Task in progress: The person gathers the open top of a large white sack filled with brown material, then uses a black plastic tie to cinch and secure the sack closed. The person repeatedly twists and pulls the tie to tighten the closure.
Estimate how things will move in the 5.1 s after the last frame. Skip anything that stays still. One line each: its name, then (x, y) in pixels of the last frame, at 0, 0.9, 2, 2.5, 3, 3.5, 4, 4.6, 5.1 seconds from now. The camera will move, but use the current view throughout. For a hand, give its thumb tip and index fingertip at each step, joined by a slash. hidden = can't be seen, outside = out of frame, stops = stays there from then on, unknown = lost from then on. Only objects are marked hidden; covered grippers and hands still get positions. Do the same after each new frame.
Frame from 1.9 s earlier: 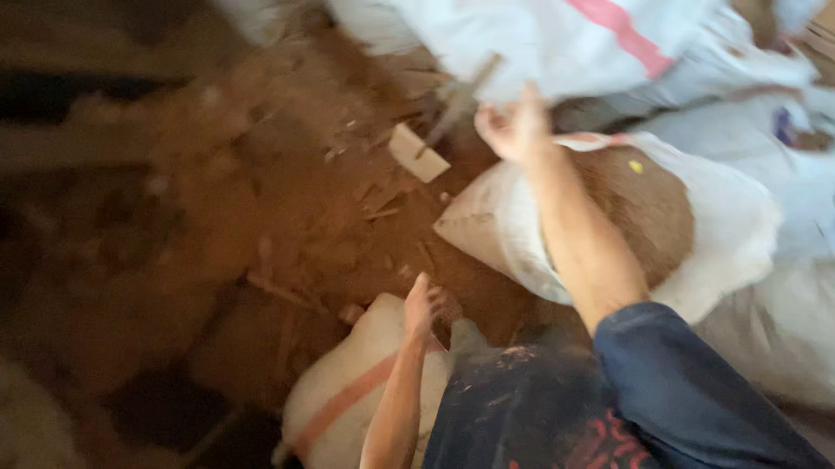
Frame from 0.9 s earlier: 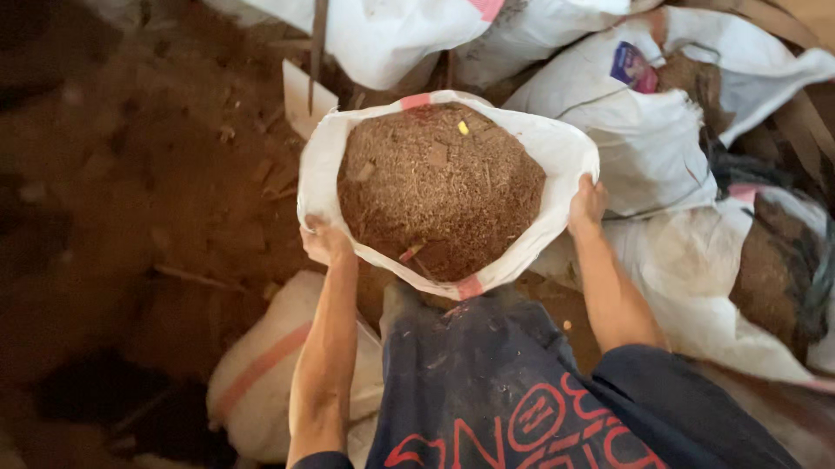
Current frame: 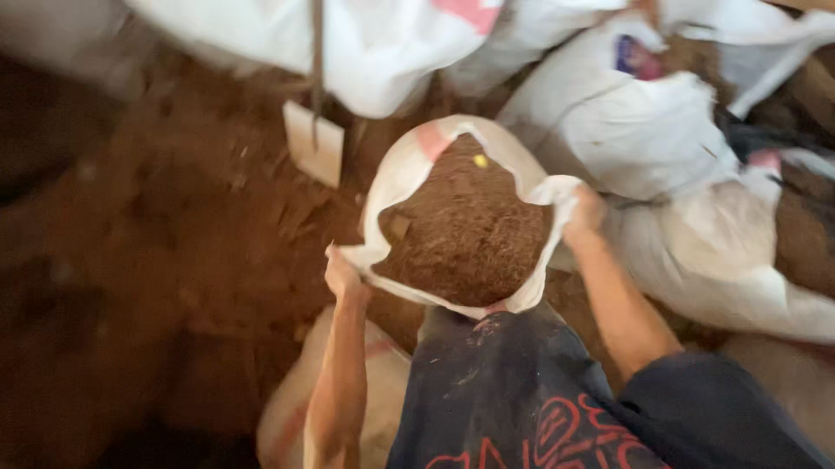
white sack of wood shavings: (459, 215) (445, 194) (445, 194) (445, 194) (445, 194) (445, 194) (469, 175) (485, 176) (486, 168)
black plastic tie: hidden hidden (818, 194) (825, 180) (586, 280) (541, 256) (459, 216) (442, 273) (442, 245)
left hand: (331, 245)/(347, 244) (730, 259)/(712, 244) outside (804, 151)/(793, 142) (523, 298)/(512, 293) (458, 312)/(459, 305) (366, 272)/(319, 271) (352, 291)/(372, 287) (397, 224)/(408, 226)
right hand: (583, 179)/(574, 179) outside (828, 229)/(826, 217) outside (715, 227)/(707, 220) (713, 201)/(699, 175) (493, 168)/(514, 110) (380, 275)/(385, 265) (383, 254)/(386, 250)

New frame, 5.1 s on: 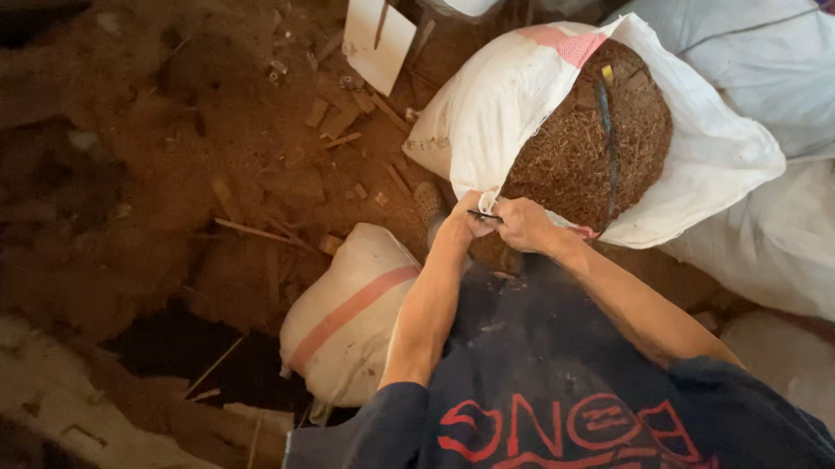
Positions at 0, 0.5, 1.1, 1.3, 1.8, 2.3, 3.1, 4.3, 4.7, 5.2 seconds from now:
black plastic tie: (548, 224) (587, 201) (558, 201) (507, 185) (517, 191) (514, 191) (535, 186) (533, 197) (548, 209) (531, 195)
left hand: (492, 185)/(504, 190) (498, 184)/(488, 201) (497, 193)/(492, 190) (494, 196)/(491, 191) (502, 190)/(510, 196) (500, 190)/(505, 198) (517, 193)/(512, 180) (510, 182)/(507, 183) (485, 178)/(483, 180) (515, 183)/(520, 197)
right hand: (490, 223)/(491, 217) (551, 170)/(547, 166) (499, 176)/(490, 170) (496, 180)/(490, 168) (528, 206)/(520, 189) (514, 202)/(513, 193) (538, 170)/(539, 174) (528, 185)/(526, 192) (562, 217)/(571, 229) (536, 178)/(543, 199)

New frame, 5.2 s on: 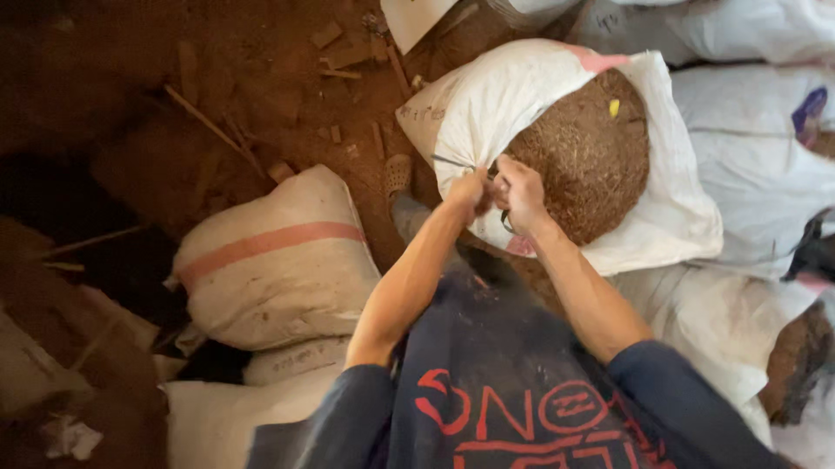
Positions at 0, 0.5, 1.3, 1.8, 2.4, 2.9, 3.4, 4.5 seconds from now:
white sack of wood shavings: (561, 154) (570, 149) (580, 148) (581, 181) (583, 204) (565, 189) (556, 161) (581, 174)
black plastic tie: (493, 182) (478, 184) (473, 177) (534, 196) (540, 247) (566, 270) (523, 243) (517, 240)
left hand: (485, 170)/(484, 185) (478, 160)/(475, 160) (475, 165)/(475, 166) (475, 175)/(482, 178) (519, 218)/(506, 215) (506, 248)/(492, 237) (500, 230)/(482, 235) (514, 233)/(502, 232)
right hand: (501, 162)/(499, 185) (477, 193)/(483, 208) (472, 193)/(477, 205) (558, 179)/(563, 195) (609, 264)/(596, 246) (541, 268)/(528, 265) (512, 247)/(505, 246) (510, 236)/(505, 233)

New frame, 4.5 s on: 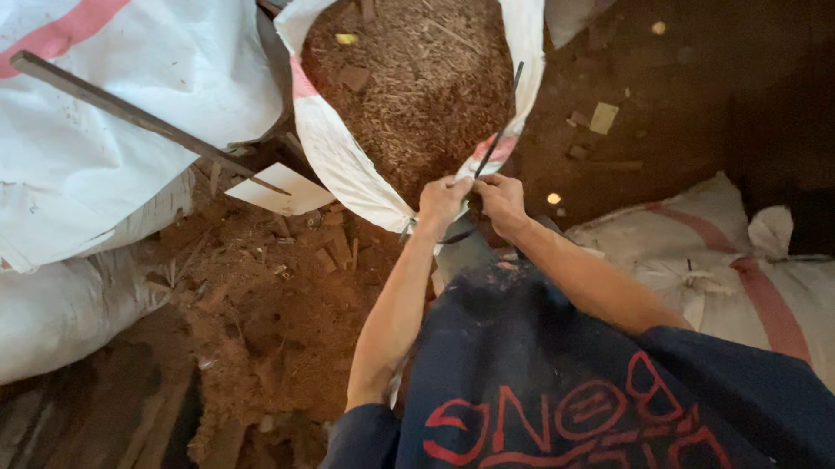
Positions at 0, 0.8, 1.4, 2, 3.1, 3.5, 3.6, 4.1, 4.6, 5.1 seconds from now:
white sack of wood shavings: (407, 94) (420, 87) (432, 93) (432, 98) (418, 94) (409, 93) (401, 96) (383, 89) (360, 107) (387, 83)
black plastic tie: (480, 169) (474, 195) (484, 182) (484, 186) (436, 158) (452, 156) (434, 149) (356, 158) (349, 50) (360, 150)
left hand: (469, 179)/(468, 187) (480, 196)/(483, 187) (478, 179)/(479, 169) (480, 182)/(479, 175) (420, 135)/(426, 134) (398, 182)/(348, 175) (406, 193)/(356, 180) (384, 166)/(369, 164) (364, 170)/(356, 174) (381, 177)/(377, 169)
right hand: (474, 180)/(471, 182) (486, 187)/(479, 188) (494, 176)/(491, 175) (488, 186)/(477, 186) (471, 169)/(477, 154) (451, 139)/(456, 158) (430, 123)/(438, 144) (320, 106)/(325, 121) (354, 71)/(354, 89) (376, 160)/(382, 169)

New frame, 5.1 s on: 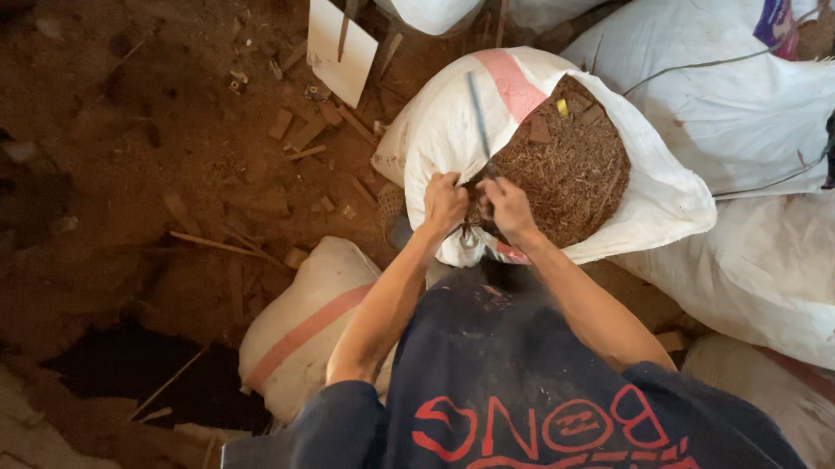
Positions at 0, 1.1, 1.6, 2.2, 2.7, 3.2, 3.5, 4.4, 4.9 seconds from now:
white sack of wood shavings: (541, 156) (540, 173) (533, 168) (528, 161) (523, 159) (530, 159) (534, 160) (519, 145) (535, 143)
black plastic tie: (489, 163) (474, 177) (478, 175) (476, 167) (471, 167) (483, 159) (479, 161) (478, 134) (444, 52)
left hand: (457, 186)/(459, 177) (447, 191)/(445, 190) (463, 199)/(461, 186) (463, 192)/(463, 185) (446, 174)/(444, 173) (444, 180)/(444, 184) (445, 170)/(448, 179) (469, 221)/(438, 153) (475, 221)/(470, 198)
right hand: (490, 182)/(480, 188) (479, 198)/(481, 202) (466, 185)/(456, 179) (464, 173)/(456, 181) (462, 175)/(450, 176) (464, 175)/(456, 175) (458, 174)/(453, 178) (467, 153)/(462, 166) (436, 52)/(438, 77)

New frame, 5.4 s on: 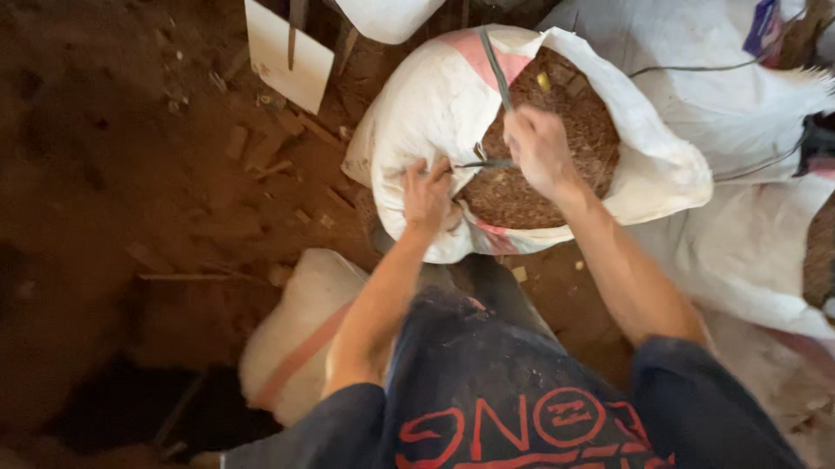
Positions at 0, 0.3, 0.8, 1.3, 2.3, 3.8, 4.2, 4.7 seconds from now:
white sack of wood shavings: (522, 143) (512, 141) (537, 145) (559, 167) (546, 144) (556, 159) (521, 155) (515, 143)
black plastic tie: (509, 130) (547, 206) (562, 225) (606, 243) (530, 228) (582, 257) (562, 276) (540, 272)
left hand: (451, 197)/(450, 171) (455, 206)/(446, 177) (474, 206)/(477, 171) (498, 219)/(494, 183) (556, 188)/(578, 161) (550, 209)/(535, 206) (534, 225)/(512, 224) (521, 239)/(496, 236)
right hand: (513, 125)/(520, 153) (557, 215)/(559, 233) (569, 230)/(568, 252) (630, 230)/(613, 233) (562, 187)/(557, 189) (619, 233)/(602, 242) (605, 255)/(587, 251) (582, 251)/(565, 248)

